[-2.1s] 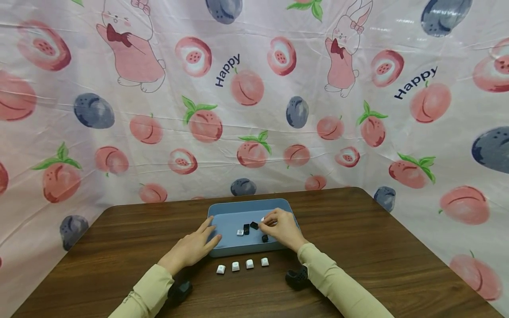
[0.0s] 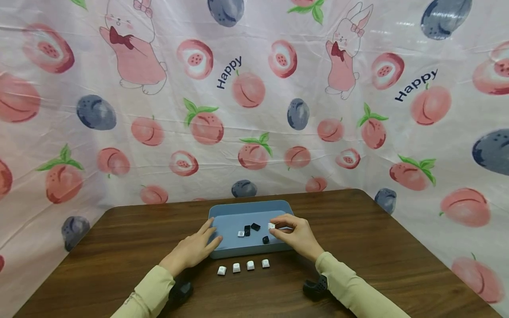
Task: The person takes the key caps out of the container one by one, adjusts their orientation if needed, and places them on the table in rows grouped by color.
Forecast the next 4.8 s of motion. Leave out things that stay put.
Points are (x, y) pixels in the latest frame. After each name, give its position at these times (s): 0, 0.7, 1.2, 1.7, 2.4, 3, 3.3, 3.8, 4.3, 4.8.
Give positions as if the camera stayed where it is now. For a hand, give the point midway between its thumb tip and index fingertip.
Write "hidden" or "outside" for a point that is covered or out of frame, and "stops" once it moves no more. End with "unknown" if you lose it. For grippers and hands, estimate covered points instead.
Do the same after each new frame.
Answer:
white keycap: (271, 226) (275, 252) (277, 263) stops
right hand: (261, 227) (265, 250) (266, 262) (267, 260) (262, 246) (240, 231) (233, 230) (224, 233) (231, 237) (242, 232)

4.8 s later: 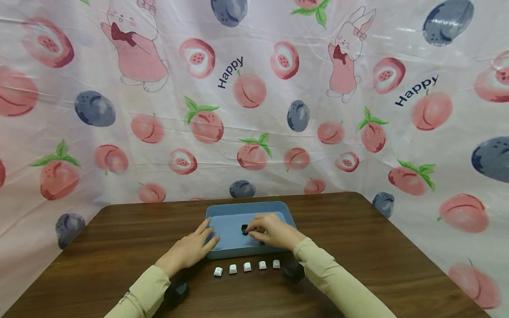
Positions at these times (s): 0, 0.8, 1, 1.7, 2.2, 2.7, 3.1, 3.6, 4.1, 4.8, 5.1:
white keycap: hidden (280, 241) (279, 248) (289, 262) stops
left hand: (209, 233) (209, 233) (209, 234) (209, 234) (209, 232) (209, 232) (209, 233) (210, 234) (229, 229) (236, 233) (235, 234)
right hand: (240, 233) (269, 243) (269, 250) (279, 262) (280, 262) (281, 251) (275, 226) (265, 218) (262, 218) stops

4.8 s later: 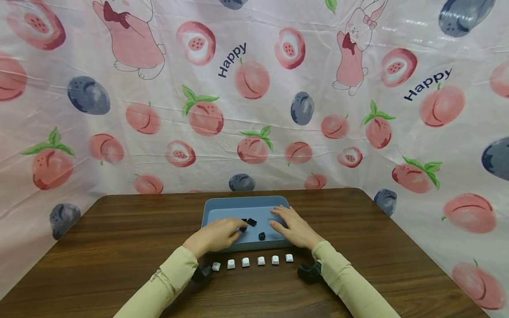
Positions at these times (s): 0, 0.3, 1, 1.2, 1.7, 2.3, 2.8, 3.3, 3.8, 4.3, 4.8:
black keycap: (243, 229) (242, 231) (228, 238) (227, 239) (222, 236) (217, 274) (216, 283) stops
left hand: (236, 228) (235, 230) (222, 240) (220, 241) (216, 238) (212, 276) (207, 286) stops

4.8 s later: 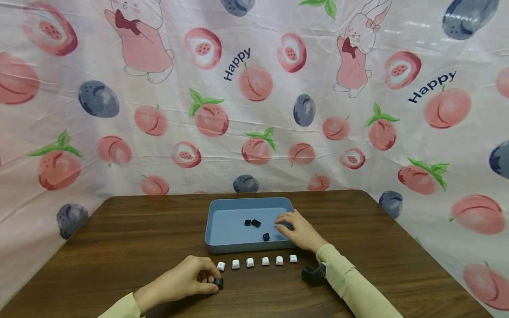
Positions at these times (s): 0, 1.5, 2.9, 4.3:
black keycap: (266, 237) (266, 237) (243, 230) (237, 278)
left hand: (211, 284) (262, 223) (239, 233) (233, 277)

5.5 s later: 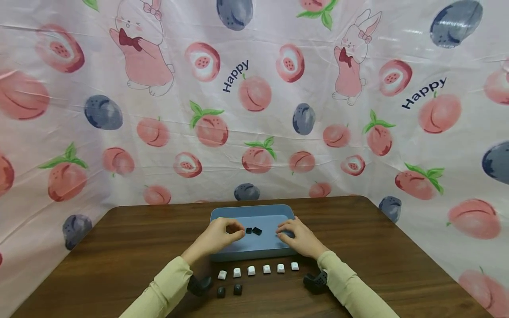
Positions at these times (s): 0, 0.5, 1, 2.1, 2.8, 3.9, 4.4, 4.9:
black keycap: (249, 231) (249, 231) (250, 230) (251, 222) (246, 223) (251, 266) (251, 278) (250, 284)
left hand: (237, 233) (240, 224) (242, 231) (245, 225) (241, 225) (243, 267) (244, 279) (243, 284)

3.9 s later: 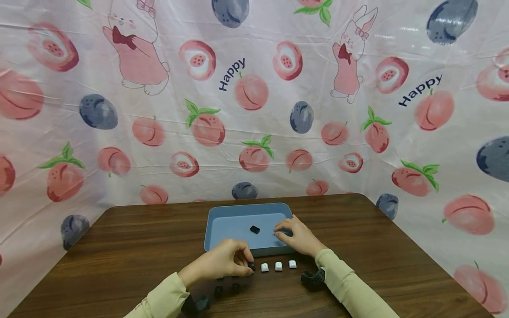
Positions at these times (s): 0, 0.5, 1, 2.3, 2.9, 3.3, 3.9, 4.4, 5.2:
black keycap: (251, 267) (252, 279) (251, 285) stops
wider black keycap: (254, 230) (254, 230) (254, 230) (254, 230) (254, 230) (254, 230) (257, 229) (254, 231) (255, 217)
left hand: (243, 268) (245, 281) (243, 285) (246, 271) (245, 230) (247, 222) (248, 228) (247, 233) (252, 220)

